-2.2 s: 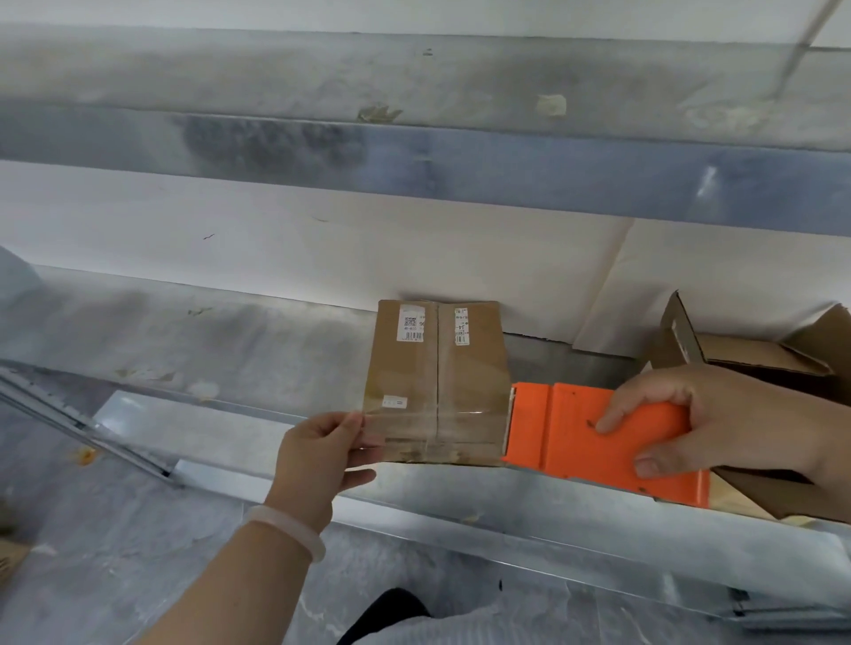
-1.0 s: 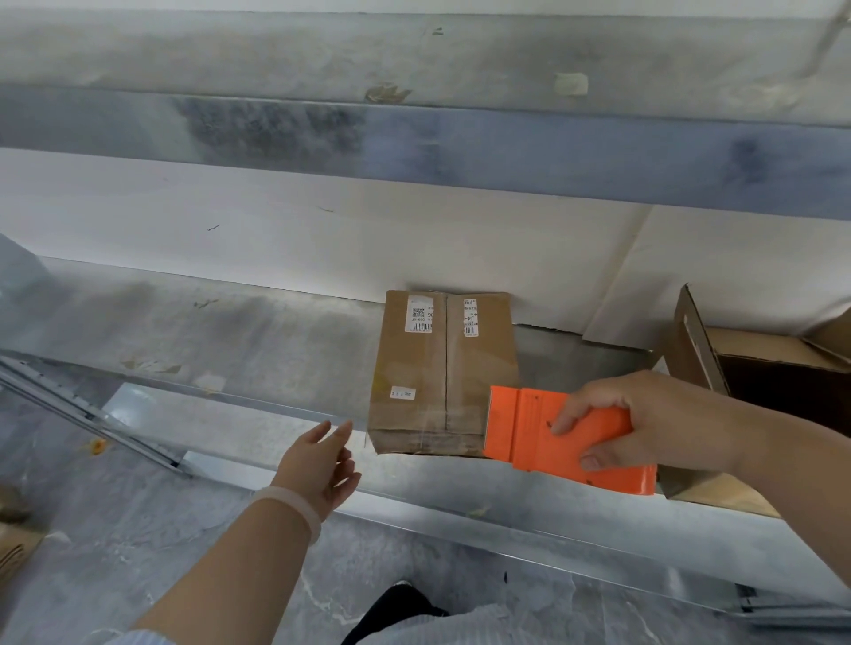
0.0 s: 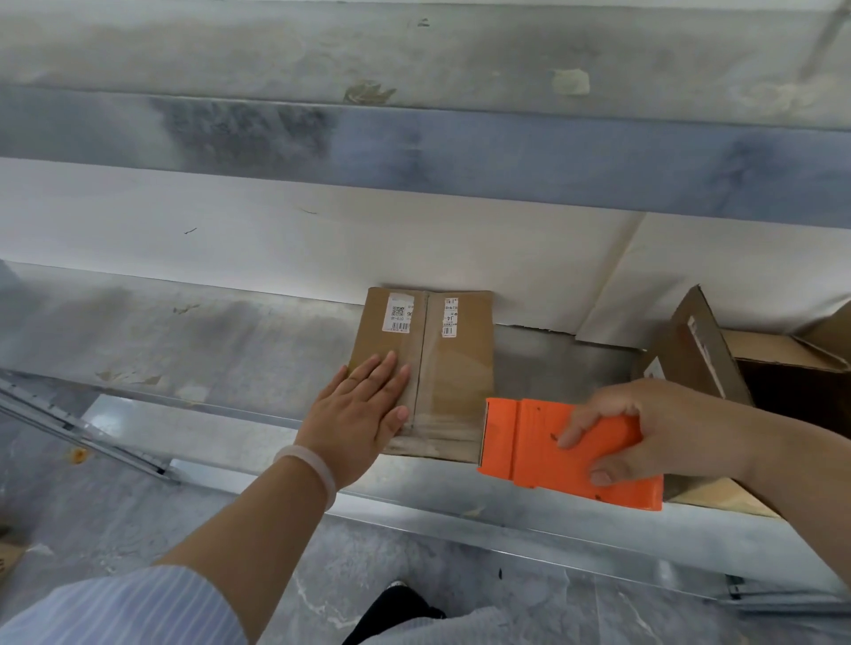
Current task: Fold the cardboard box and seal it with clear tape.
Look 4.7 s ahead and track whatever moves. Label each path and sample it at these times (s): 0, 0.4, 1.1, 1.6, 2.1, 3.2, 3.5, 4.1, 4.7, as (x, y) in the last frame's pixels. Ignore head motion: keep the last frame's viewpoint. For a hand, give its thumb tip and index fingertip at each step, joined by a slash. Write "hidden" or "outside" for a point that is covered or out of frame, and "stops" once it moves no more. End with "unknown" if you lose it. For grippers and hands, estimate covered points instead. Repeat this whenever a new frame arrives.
orange tape dispenser with clear tape roll: (570, 451) (609, 459) (565, 468) (602, 477) (553, 469) (540, 471) (572, 471) (559, 449) (573, 384)
left hand: (404, 399)/(401, 373) (398, 399)/(397, 369) (496, 420)/(489, 363) (490, 418)/(490, 363) (483, 406)/(481, 353) (479, 407)/(480, 355) (481, 406)/(479, 357) (475, 402)/(476, 354) (468, 384)/(473, 354)
right hand: (581, 485)/(549, 442) (611, 491)/(580, 450) (557, 492)/(545, 463) (593, 508)/(583, 482) (531, 481)/(521, 446) (512, 463)/(510, 444) (546, 474)/(540, 451) (534, 434)/(531, 422) (600, 439)/(557, 371)

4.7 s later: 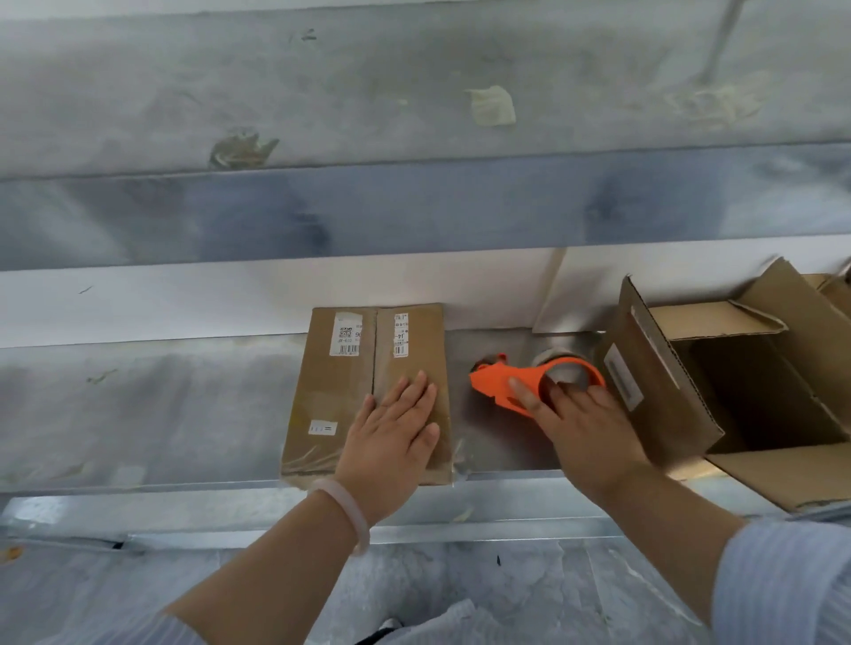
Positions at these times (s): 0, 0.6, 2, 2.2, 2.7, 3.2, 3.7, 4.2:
orange tape dispenser with clear tape roll: (539, 384) (525, 402) stops
left hand: (435, 412)/(435, 374) (341, 433)/(343, 395) (341, 487)/(351, 440) (315, 482)/(325, 425) (339, 447)/(281, 387) (310, 436)/(284, 387) (326, 446)/(306, 393) (336, 487)/(348, 470)
right hand: (574, 435)/(521, 374) (465, 442)/(480, 398) (383, 479)/(381, 433) (399, 478)/(394, 430) (384, 454)/(440, 396) (392, 441)/(431, 391) (393, 445)/(428, 391) (373, 484)/(368, 463)

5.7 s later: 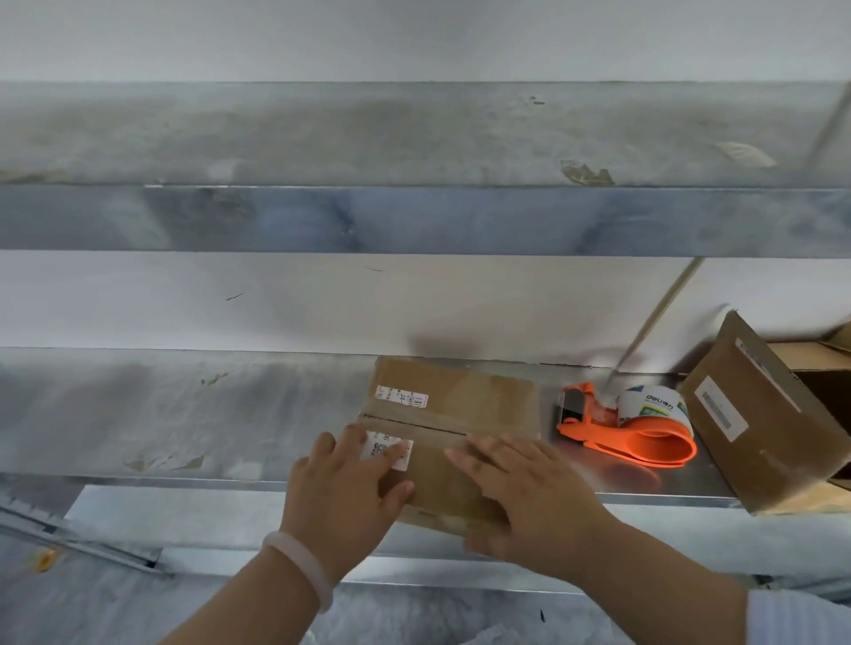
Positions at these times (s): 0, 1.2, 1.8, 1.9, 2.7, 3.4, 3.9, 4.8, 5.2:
small closed cardboard box with white labels: (445, 439) (481, 415) stops
orange tape dispenser with clear tape roll: (628, 426) (628, 426) (631, 437) (639, 432) (656, 404) (686, 420) (688, 471) (733, 493) (685, 496)
left hand: (403, 485)/(391, 460) (470, 484)/(435, 407) (515, 479)/(509, 416) (575, 474)/(577, 427) (636, 393)/(655, 397) (585, 381)/(608, 384) (556, 404)/(572, 421) (389, 454)/(395, 458) (382, 467)/(389, 471)
right hand: (465, 536)/(454, 458) (626, 417)/(647, 348) (645, 458)/(658, 413) (651, 457)/(670, 411) (784, 408)/(773, 354) (786, 444)/(681, 370) (788, 529)/(701, 465) (763, 525)/(728, 488) (706, 525)/(676, 489)

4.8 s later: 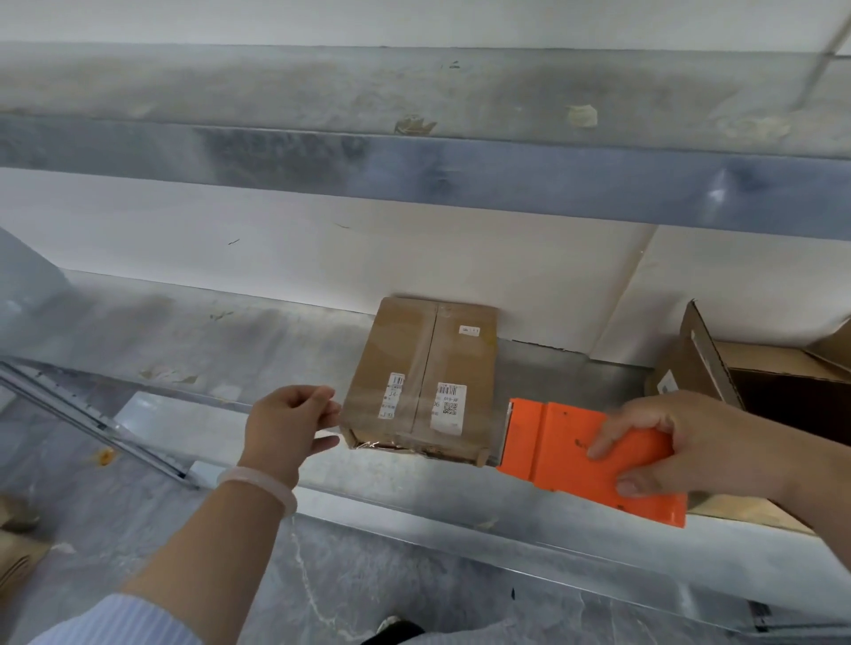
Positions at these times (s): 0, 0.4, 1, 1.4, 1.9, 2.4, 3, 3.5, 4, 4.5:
orange tape dispenser with clear tape roll: (593, 459) (559, 459) (556, 454) (561, 454) (593, 458) (568, 466) (544, 465) (539, 462) (540, 486) (605, 388)
left hand: (325, 389)/(330, 393) (325, 403)/(332, 408) (339, 388)/(332, 370) (467, 408)/(471, 380) (464, 411)/(478, 371) stops
right hand: (612, 491)/(586, 451) (572, 488)/(551, 451) (569, 485)/(550, 453) (573, 488)/(552, 453) (605, 494)/(584, 459) (557, 496)/(541, 462) (509, 461)/(502, 432) (506, 452)/(499, 431) (509, 467)/(503, 462) (601, 428)/(565, 365)

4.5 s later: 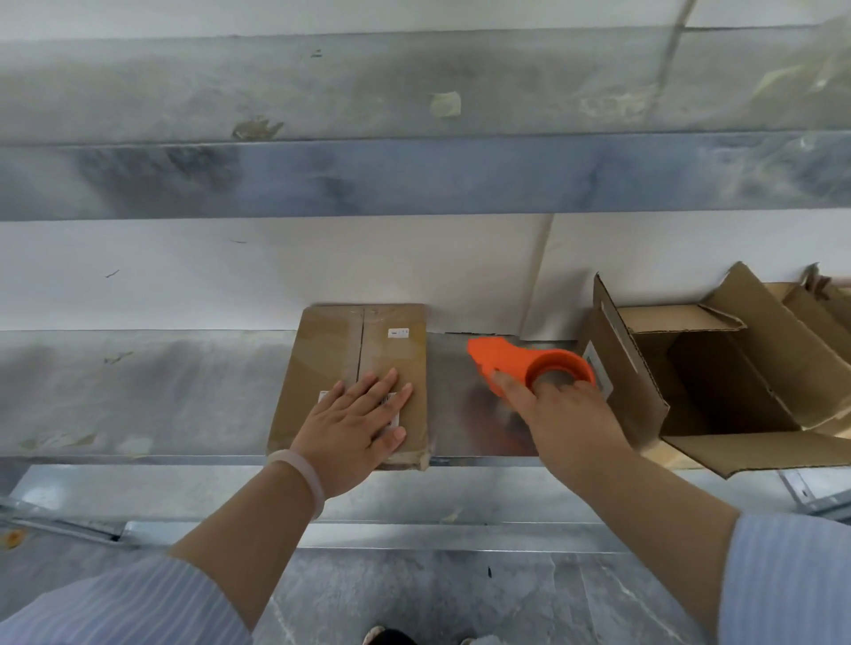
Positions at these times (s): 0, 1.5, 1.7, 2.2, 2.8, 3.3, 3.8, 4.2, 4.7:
small closed cardboard box with white labels: (356, 383) (356, 383) (356, 383) (356, 383) (356, 383) (356, 383) (356, 383) (339, 419) (322, 406)
orange tape dispenser with clear tape roll: (532, 372) (502, 399) stops
left hand: (399, 426)/(409, 378) (325, 453)/(344, 425) (325, 446)/(343, 421) (326, 451)/(338, 426) (327, 463)/(340, 436) (310, 448)/(333, 423) (303, 444)/(315, 398) (321, 528)/(318, 469) (246, 404)/(259, 377)
right hand: (534, 410)/(492, 356) (392, 436)/(418, 396) (386, 441)/(425, 393) (366, 448)/(369, 417) (357, 456)/(357, 429) (384, 449)/(377, 410) (388, 447)/(406, 389) (415, 452)/(442, 431) (379, 388)/(413, 336)

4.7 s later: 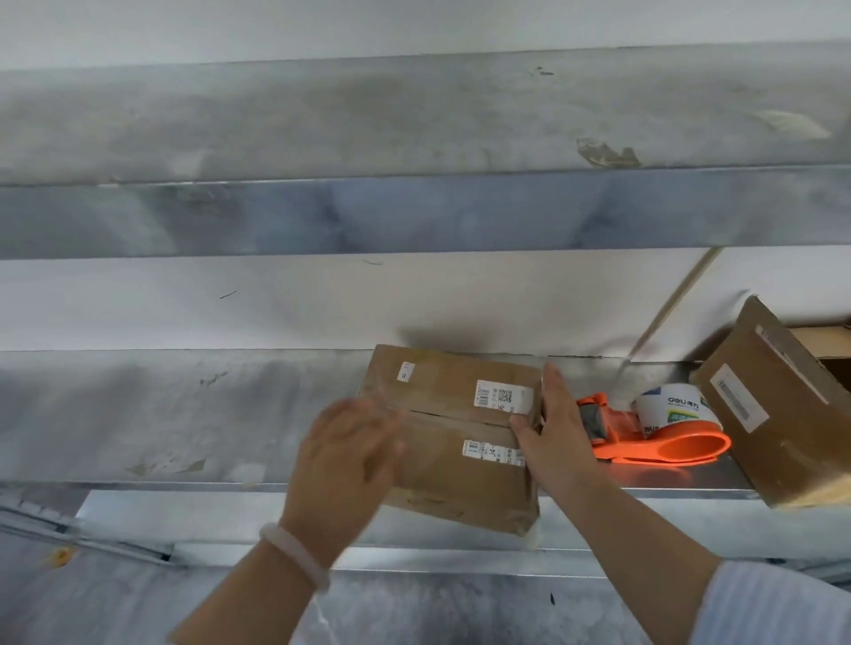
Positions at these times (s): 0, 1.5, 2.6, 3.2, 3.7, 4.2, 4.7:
small closed cardboard box with white labels: (449, 432) (448, 444) outside outside outside outside outside
left hand: (400, 434)/(408, 405) (376, 472)/(343, 412) outside outside outside outside outside
right hand: (513, 415)/(544, 359) (510, 429)/(522, 375) outside outside outside outside outside

